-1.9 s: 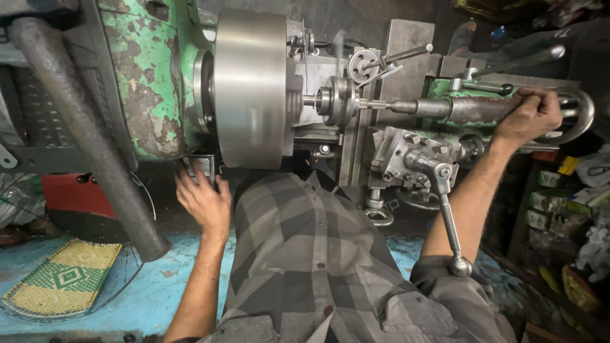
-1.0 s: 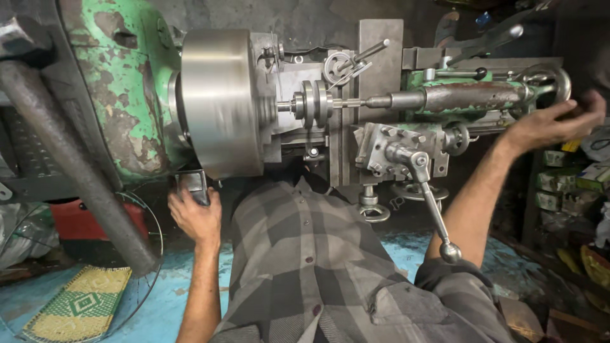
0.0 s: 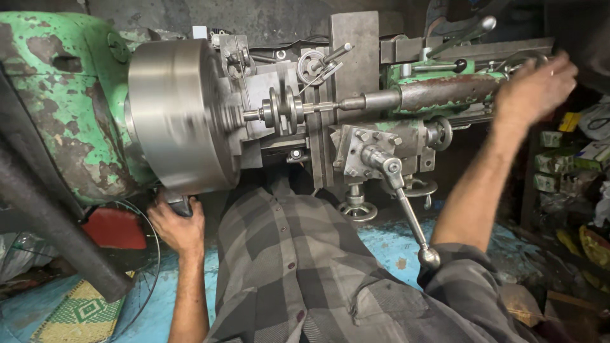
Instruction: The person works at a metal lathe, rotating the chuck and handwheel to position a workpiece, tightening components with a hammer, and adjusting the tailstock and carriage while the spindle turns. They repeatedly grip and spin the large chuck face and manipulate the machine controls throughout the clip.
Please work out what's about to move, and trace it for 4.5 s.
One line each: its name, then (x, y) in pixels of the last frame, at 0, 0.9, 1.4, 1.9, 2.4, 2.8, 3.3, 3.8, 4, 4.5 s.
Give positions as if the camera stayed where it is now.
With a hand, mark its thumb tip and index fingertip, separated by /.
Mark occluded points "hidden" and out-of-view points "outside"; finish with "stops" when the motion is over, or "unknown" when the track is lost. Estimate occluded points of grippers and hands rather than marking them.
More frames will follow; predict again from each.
left hand: (192, 197)/(159, 187) (143, 72)/(145, 43) (136, 81)/(145, 55) (150, 152)/(129, 123) (210, 190)/(150, 179) (147, 98)/(129, 68) (145, 151)/(124, 146) (188, 193)/(168, 184) (195, 191)/(180, 180) (202, 198)/(190, 175)
right hand: (535, 63)/(560, 58) (512, 65)/(498, 62) stops

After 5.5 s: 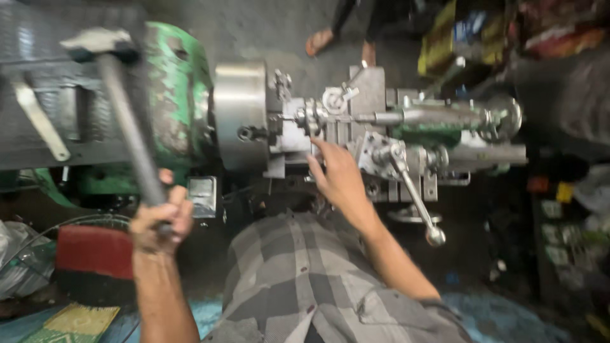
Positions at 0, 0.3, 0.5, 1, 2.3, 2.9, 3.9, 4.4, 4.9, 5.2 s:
long-handled hammer: (129, 129) (260, 132) (384, 146) (424, 179) (479, 243) (329, 164) (131, 98) (133, 121) stops
flat metal strip: (38, 116) (38, 116) (38, 116) (49, 119) (303, 143) (227, 140) (27, 109) (50, 123) stops
left hand: (169, 209)/(168, 181) (282, 232)/(278, 188) (231, 189)/(211, 158) (58, 152)/(40, 151) (289, 174)/(287, 168) (217, 168)/(217, 158) (52, 138)/(39, 126) (175, 180)/(162, 176) (219, 187)/(196, 177) (219, 199)/(195, 183)
right hand: (309, 159)/(313, 141) (282, 170)/(272, 143) (343, 159)/(344, 157) (378, 187)/(382, 167) (495, 311)/(503, 242) (320, 147)/(321, 144) (109, 84)/(111, 45) (390, 55)/(397, 11) (522, 140)/(528, 131) (508, 135)/(515, 131)

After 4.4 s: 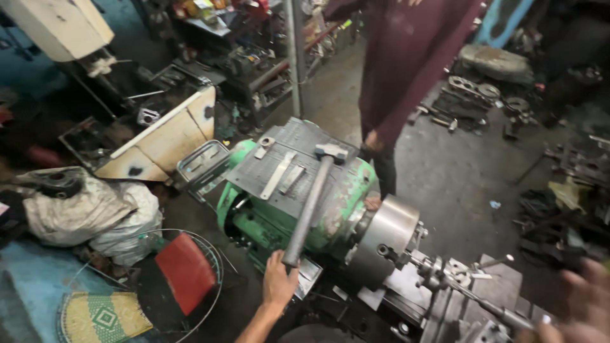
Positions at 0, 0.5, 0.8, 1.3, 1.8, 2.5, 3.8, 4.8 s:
large steel lathe chuck: (386, 243) (386, 243) (386, 243) (386, 243) (386, 243) (386, 243) (397, 233) (394, 232)
left hand: (295, 262)/(289, 253) (317, 291)/(306, 269) (311, 301)/(302, 274) (311, 289)/(306, 270) (310, 281)/(301, 270) (315, 297)/(307, 271) (395, 209)/(401, 201) (396, 203)/(403, 201)
right hand: (563, 280)/(576, 248) outside outside outside outside outside outside outside

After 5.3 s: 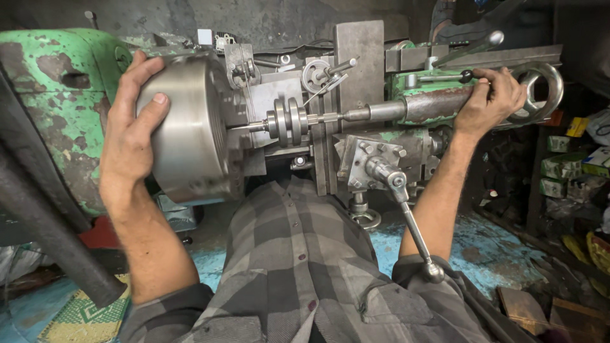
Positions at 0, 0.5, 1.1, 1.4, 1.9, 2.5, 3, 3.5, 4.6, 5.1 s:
large steel lathe chuck: (189, 129) (189, 129) (188, 129) (189, 128) (185, 130) (183, 131) (186, 130) (187, 144) (175, 171) (175, 171)
long-handled hammer: (40, 219) (40, 219) (40, 219) (40, 219) (40, 219) (40, 219) (40, 219) (40, 219) (11, 205) (102, 197)
left hand: (163, 100)/(158, 62) (153, 102)/(145, 64) (141, 79)/(112, 50) (147, 73)/(102, 52) (198, 198)/(192, 206) (166, 169)/(133, 143) (149, 140)/(126, 137) (184, 201)/(165, 178) outside unknown
right hand: (482, 81)/(475, 75) (482, 81)/(475, 77) (482, 83)/(476, 77) (485, 85)/(477, 80) (483, 86)/(476, 80) (482, 85)/(474, 80) (484, 85)/(475, 80) (484, 85)/(477, 80) (53, 291)/(68, 276) (225, 294)/(214, 260)

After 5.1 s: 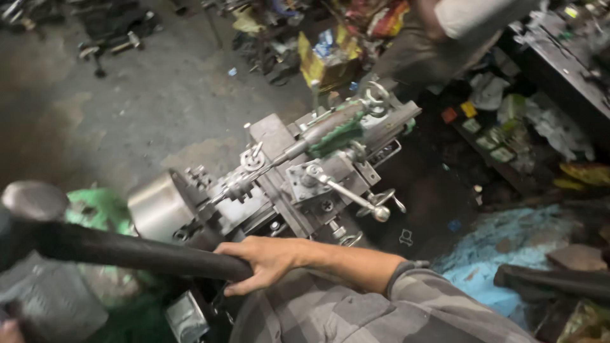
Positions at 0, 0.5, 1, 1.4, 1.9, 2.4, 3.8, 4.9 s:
long-handled hammer: (119, 248) (311, 194) (300, 188) (296, 185) (277, 202) (254, 218) (72, 289) (72, 289)
short steel wedge: (27, 311) (60, 296) (224, 182) (236, 175) (199, 199) (149, 231) (13, 329) hidden
right hand: (234, 295)/(214, 268) (293, 215)/(293, 203) (281, 194)/(275, 174) (280, 184)/(274, 170) (260, 190)/(262, 190) (221, 206)/(223, 200) (386, 86)/(387, 83) (338, 101)/(333, 93)

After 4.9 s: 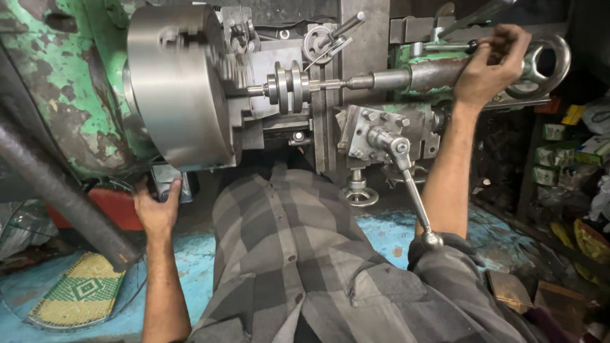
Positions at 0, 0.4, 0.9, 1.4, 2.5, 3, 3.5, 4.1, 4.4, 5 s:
large steel lathe chuck: (179, 88) (179, 88) (179, 88) (179, 88) (179, 88) (179, 88) (179, 88) (179, 88) (187, 104) (196, 77)
crankshaft with connecting rod: (288, 88) (288, 88) (288, 88) (288, 88) (288, 88) (288, 88) (288, 88) (288, 88) (288, 88) (281, 65)
left hand: (178, 177)/(144, 169) (188, 182)/(148, 167) (196, 182)/(149, 166) (205, 174)/(163, 164) (186, 183)/(144, 166) (192, 184)/(155, 169) (200, 178)/(166, 163) (199, 180)/(167, 167) (164, 84)/(139, 51) (149, 56)/(111, 27)
right hand: (493, 45)/(500, 28) (490, 51)/(488, 43) (491, 53)/(483, 49) (493, 51)/(486, 48) (497, 42)/(487, 41) (500, 43)/(488, 40) (495, 43)/(490, 42) (511, 35)/(510, 24) (398, 89)/(384, 72) (291, 85)/(294, 72)

